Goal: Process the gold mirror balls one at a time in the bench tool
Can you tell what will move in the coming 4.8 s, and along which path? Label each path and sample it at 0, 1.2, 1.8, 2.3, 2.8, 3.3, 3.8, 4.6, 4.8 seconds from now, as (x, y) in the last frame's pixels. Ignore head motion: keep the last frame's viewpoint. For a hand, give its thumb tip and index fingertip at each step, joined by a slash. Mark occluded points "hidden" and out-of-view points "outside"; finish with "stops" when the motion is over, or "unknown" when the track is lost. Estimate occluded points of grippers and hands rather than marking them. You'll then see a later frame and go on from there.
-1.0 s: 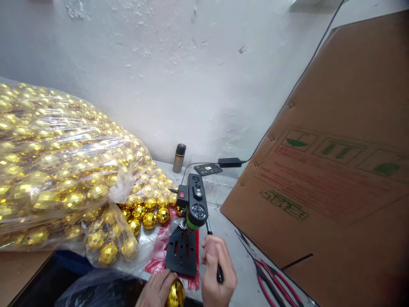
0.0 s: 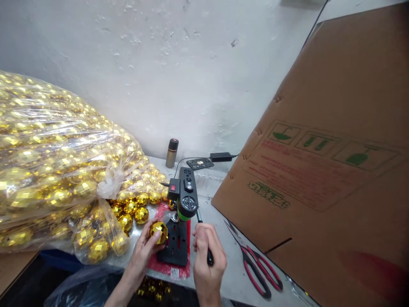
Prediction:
black-handled drill press lever: (204, 236) (199, 240) (199, 237) (199, 237) (199, 237) (196, 239) (203, 243) (203, 238) (203, 239)
gold mirror ball: (158, 232) (176, 237) (177, 237) (177, 237) (177, 237) (177, 237) (176, 260) hidden hidden
gold mirror ball: (142, 216) (142, 216) (142, 216) (142, 216) (142, 216) (142, 216) (142, 216) (164, 225) (166, 230)
left hand: (157, 228)/(157, 218) (179, 244)/(177, 227) (180, 246)/(178, 229) (179, 246)/(178, 229) (179, 246)/(178, 229) (180, 246)/(178, 229) (176, 267)/(167, 234) (163, 220)/(163, 214) (170, 232)/(167, 221)
right hand: (202, 230)/(193, 244) (198, 246)/(188, 258) (198, 246)/(189, 260) (199, 248)/(188, 261) (197, 249)/(188, 260) (192, 253)/(183, 261) (199, 235)/(191, 247) stops

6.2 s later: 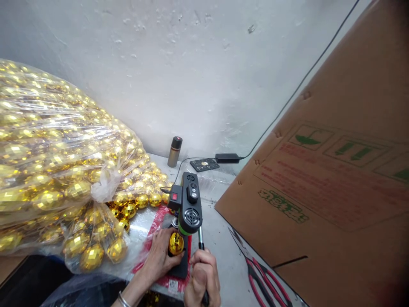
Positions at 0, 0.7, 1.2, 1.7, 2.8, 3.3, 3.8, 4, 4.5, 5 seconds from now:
black-handled drill press lever: (202, 254) (197, 253) (211, 257) (204, 260) (210, 256) (210, 257) (212, 253) (212, 254) (203, 256) (203, 254)
gold mirror ball: (176, 244) (176, 245) (179, 261) hidden hidden hidden hidden hidden hidden hidden
left hand: (180, 252)/(178, 235) (181, 252)/(178, 233) (176, 275)/(173, 240) (156, 204)/(160, 195) (175, 247)/(173, 229) (173, 243)/(170, 229) (176, 238)/(172, 227) (179, 249)/(176, 230) (177, 250)/(177, 232) (178, 251)/(177, 236)
right hand: (201, 265)/(187, 276) (196, 269)/(184, 273) (208, 249)/(197, 265) (200, 258)/(191, 273) (207, 247)/(195, 260) (206, 249)/(195, 263) (209, 243)/(199, 263) (208, 246)/(197, 263) (201, 264)/(191, 278) (201, 266)/(188, 276)

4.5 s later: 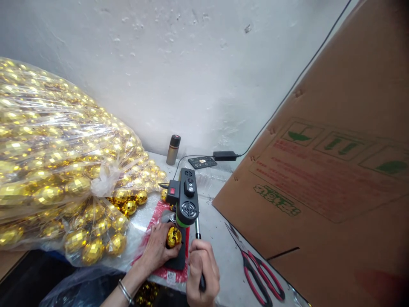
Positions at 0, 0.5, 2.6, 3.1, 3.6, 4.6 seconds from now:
left hand: (175, 244)/(175, 228) (176, 246)/(175, 231) outside unknown
right hand: (197, 253)/(187, 266) (198, 256)/(185, 265) (197, 243)/(188, 253) stops

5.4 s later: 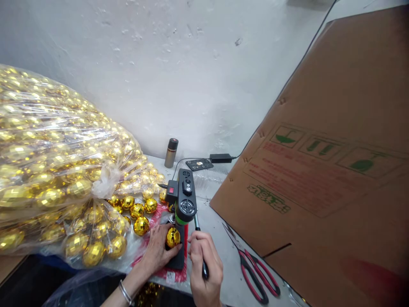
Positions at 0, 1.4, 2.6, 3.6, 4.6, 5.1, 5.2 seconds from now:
gold mirror ball: (173, 237) (175, 239) (165, 289) hidden hidden hidden hidden
gold mirror ball: (141, 226) (141, 226) (141, 226) (167, 231) (167, 230) (171, 236) (173, 238)
left hand: (177, 244)/(174, 228) (178, 246)/(175, 229) (157, 269)/(164, 251) (170, 235)/(165, 223) (169, 231)/(165, 224) (175, 244)/(170, 229) (175, 245)/(170, 229)
right hand: (197, 244)/(188, 255) (196, 253)/(184, 261) (195, 243)/(186, 254) (200, 231)/(191, 245) (201, 230)/(191, 244) (199, 232)/(190, 245) (199, 234)/(190, 246)

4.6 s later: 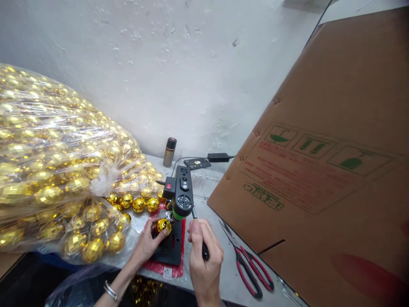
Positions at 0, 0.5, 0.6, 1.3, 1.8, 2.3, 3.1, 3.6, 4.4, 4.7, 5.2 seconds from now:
black-handled drill press lever: (199, 231) (198, 234) (198, 234) (193, 238) (192, 238) (193, 238) (199, 237) (195, 239) (198, 234) (198, 235) (194, 238)
gold mirror ball: (164, 227) (168, 233) (170, 234) (170, 236) (170, 236) (171, 235) (162, 269) hidden hidden hidden hidden
gold mirror ball: (139, 205) (139, 205) (139, 205) (139, 205) (139, 205) (139, 205) (139, 205) (139, 208) (165, 229) (168, 234) (169, 233)
left hand: (166, 228)/(162, 221) (172, 241)/(167, 227) (172, 242)/(168, 227) (172, 244)/(169, 230) (172, 244)/(169, 230) (172, 244)/(169, 229) (162, 275)/(167, 258) (139, 213)/(146, 202) (170, 234)/(166, 221) (171, 244)/(169, 227) (172, 241)/(171, 227)
right hand: (196, 225)/(186, 239) (194, 227)/(185, 239) (194, 229)/(185, 240) (191, 246)/(181, 256) (191, 247)/(180, 257) (193, 250)/(182, 259) (194, 230)/(187, 243) (191, 237)/(184, 251) (196, 228)/(185, 241) (195, 229)/(186, 241) (192, 241)/(183, 255)

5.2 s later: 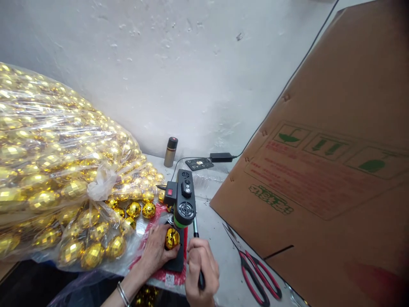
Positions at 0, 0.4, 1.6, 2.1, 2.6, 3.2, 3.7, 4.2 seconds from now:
black-handled drill press lever: (198, 246) (197, 246) (194, 244) (204, 241) (199, 246) (199, 247) (202, 244) (202, 245)
gold mirror ball: (149, 211) (149, 211) (149, 211) (149, 211) (149, 211) (153, 209) (160, 239) (166, 243)
right hand: (196, 249)/(187, 264) (194, 256)/(183, 264) (192, 258)/(181, 265) (199, 239)/(191, 251) (197, 244)/(187, 256) (196, 243)/(188, 259) (198, 236)/(189, 250) (198, 239)/(189, 253)

